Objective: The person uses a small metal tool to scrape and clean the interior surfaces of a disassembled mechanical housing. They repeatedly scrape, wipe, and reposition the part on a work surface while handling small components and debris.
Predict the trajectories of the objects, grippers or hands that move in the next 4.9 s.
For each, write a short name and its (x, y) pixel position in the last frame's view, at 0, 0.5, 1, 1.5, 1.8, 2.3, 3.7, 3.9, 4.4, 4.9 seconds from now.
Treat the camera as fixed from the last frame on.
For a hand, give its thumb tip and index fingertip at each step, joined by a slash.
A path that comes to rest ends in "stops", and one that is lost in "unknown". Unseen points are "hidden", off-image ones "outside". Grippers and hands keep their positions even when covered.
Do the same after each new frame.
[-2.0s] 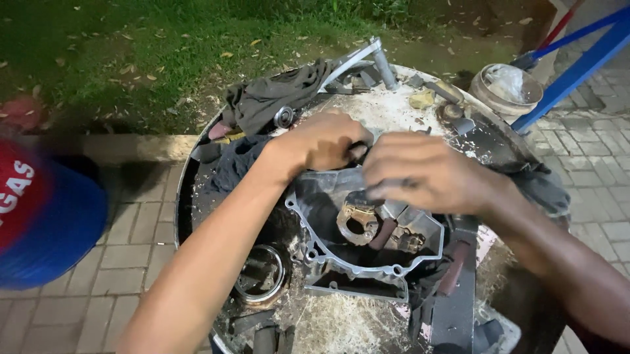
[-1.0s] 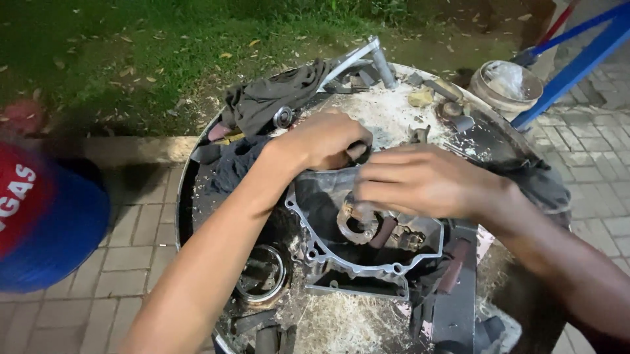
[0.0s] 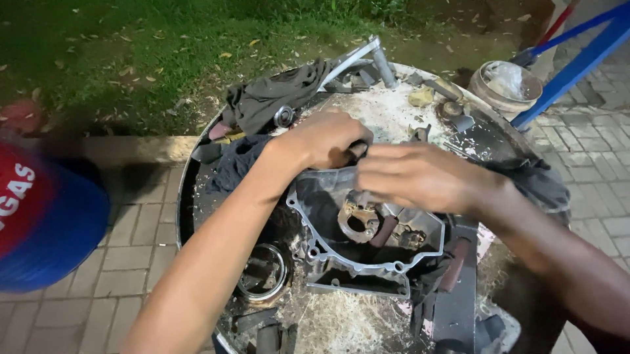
gray metal engine housing: (365, 218) (366, 218) (367, 219) (366, 219) (366, 218) (365, 219) (372, 215) stops
thin metal scraping tool: (358, 195) (369, 186) (378, 170) (388, 154) (386, 158) (377, 164) (449, 86) (433, 94) (424, 104) (478, 58)
left hand: (356, 161)/(350, 158) (353, 160)/(353, 157) (361, 158)/(356, 159) (364, 153)/(357, 158) (367, 154)/(356, 155) (358, 160)/(354, 161) (375, 171)/(378, 170) (367, 182)/(384, 158) (376, 175)/(381, 167) (364, 183)/(377, 166)
right hand: (378, 194)/(355, 192) (375, 190)/(352, 178) (373, 184)/(359, 177) (373, 171)/(375, 177) (378, 171)/(385, 173) (372, 178)/(369, 177) (427, 101)/(427, 98) (424, 104)/(437, 99) (415, 118)/(432, 119) (466, 65)/(459, 61)

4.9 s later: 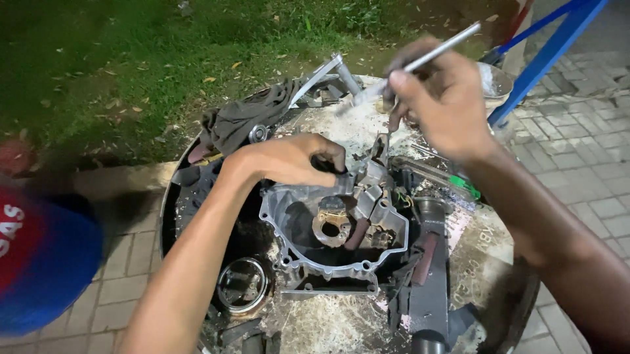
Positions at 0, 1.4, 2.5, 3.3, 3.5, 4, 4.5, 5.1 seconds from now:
thin metal scraping tool: (409, 68) (346, 141) (307, 190) (299, 187) (305, 188) (300, 188) (299, 192) (295, 189)
left hand: (327, 189)/(342, 172) (345, 149)/(336, 148) (321, 201)/(325, 190) (313, 199)/(321, 186) stops
right hand: (401, 75)/(393, 72) (342, 160)/(346, 155) (345, 173)/(342, 172) (354, 149)/(339, 161) (351, 150)/(338, 160) (378, 120)/(336, 139) (379, 103)/(352, 122) (371, 107)/(349, 131)

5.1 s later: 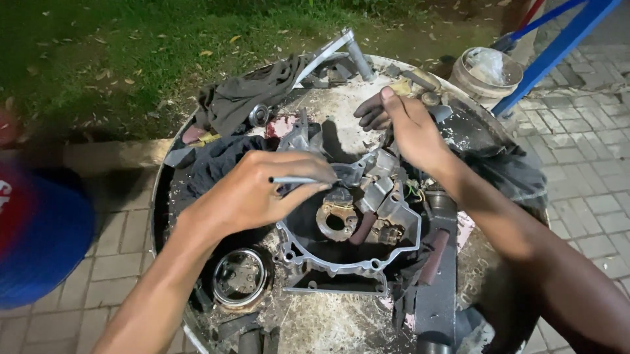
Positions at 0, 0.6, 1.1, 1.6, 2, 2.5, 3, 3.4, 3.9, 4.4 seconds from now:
thin metal scraping tool: (304, 180) (310, 176) (311, 178) (309, 175) (306, 174) (298, 175) (319, 174) (312, 177) (307, 171) (299, 167)
left hand: (325, 193)/(337, 181) (329, 187)/(337, 180) (328, 192)/(337, 183) (327, 188)/(335, 181) (331, 184)/(341, 175) (330, 181)/(343, 167) (333, 188)/(346, 175) (334, 190)/(343, 184) (331, 183)/(337, 180) (327, 176)/(336, 170)
right hand: (388, 90)/(361, 116) (385, 92)/(360, 120) (384, 93)/(359, 120) (384, 93)/(360, 123) (383, 94)/(358, 121) (382, 97)/(363, 119) (380, 97)/(358, 122) (373, 102)/(358, 127) stops

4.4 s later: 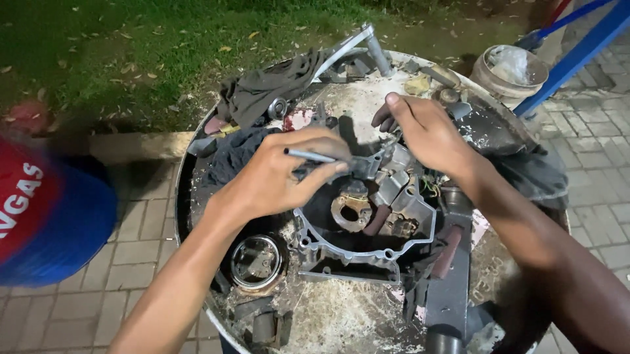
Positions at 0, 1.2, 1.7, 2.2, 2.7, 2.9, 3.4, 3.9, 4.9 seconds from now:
thin metal scraping tool: (318, 157) (340, 160) (342, 158) (321, 149) (481, 94) (449, 135) (420, 174) (420, 181) (408, 202)
left hand: (344, 167)/(354, 161) (353, 173)/(358, 170) (357, 171)/(361, 165) (355, 149)/(355, 140) (475, 110)/(474, 75) (393, 97)/(392, 102) (389, 147)/(379, 150) (388, 152)/(381, 140) (383, 152)/(367, 155)
right hand: (392, 98)/(377, 121) (392, 97)/(376, 121) (392, 98)/(379, 125) (379, 121)/(370, 112) (412, 138)/(408, 129) (406, 164)/(395, 184) (390, 195)/(398, 198) (392, 197)/(401, 202) (391, 199)/(402, 196)

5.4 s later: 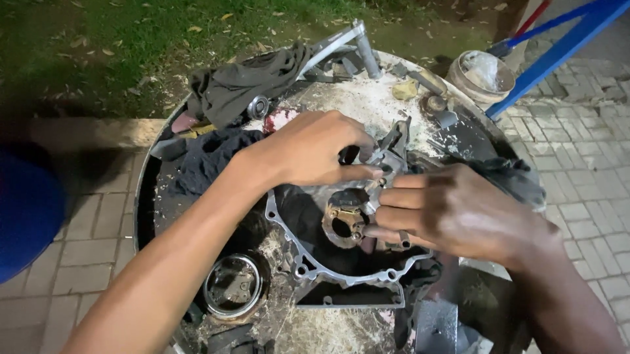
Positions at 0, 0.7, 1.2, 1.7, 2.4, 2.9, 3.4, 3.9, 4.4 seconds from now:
thin metal scraping tool: (394, 236) (409, 235) (471, 212) (464, 248) (463, 276) (481, 273) (468, 258) (444, 253) (445, 245)
right hand: (387, 234)/(387, 225) (391, 240)/(394, 235) (431, 228)/(423, 207) (429, 253)/(419, 237) (423, 253)/(417, 243) (424, 240)/(429, 236) (427, 232)/(426, 232) (412, 239)/(402, 242) (411, 239)/(412, 235)

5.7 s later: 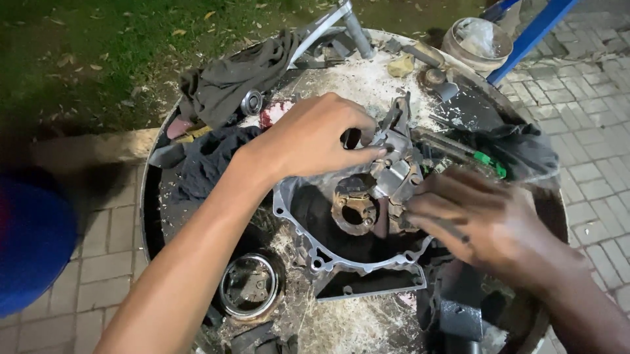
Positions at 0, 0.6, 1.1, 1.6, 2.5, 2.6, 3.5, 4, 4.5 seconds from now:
thin metal scraping tool: (443, 223) (484, 216) (457, 226) (451, 220) (458, 235) (435, 231) (467, 213) (462, 227) (441, 232)
left hand: (384, 157)/(375, 135) (384, 155)/(370, 141) (384, 155)/(373, 140) (382, 155)/(373, 136) (383, 154)/(372, 141) (383, 152)/(374, 139) (383, 156)/(374, 135) (383, 156)/(373, 139) (385, 157)/(370, 147)
right hand: (427, 220)/(416, 212) (448, 218)/(428, 206) (432, 226)/(422, 213) (429, 223)/(422, 209) (427, 217)/(416, 207) (427, 215)/(409, 209) (433, 218)/(437, 178) (433, 219)/(419, 215) (439, 216)/(416, 216)

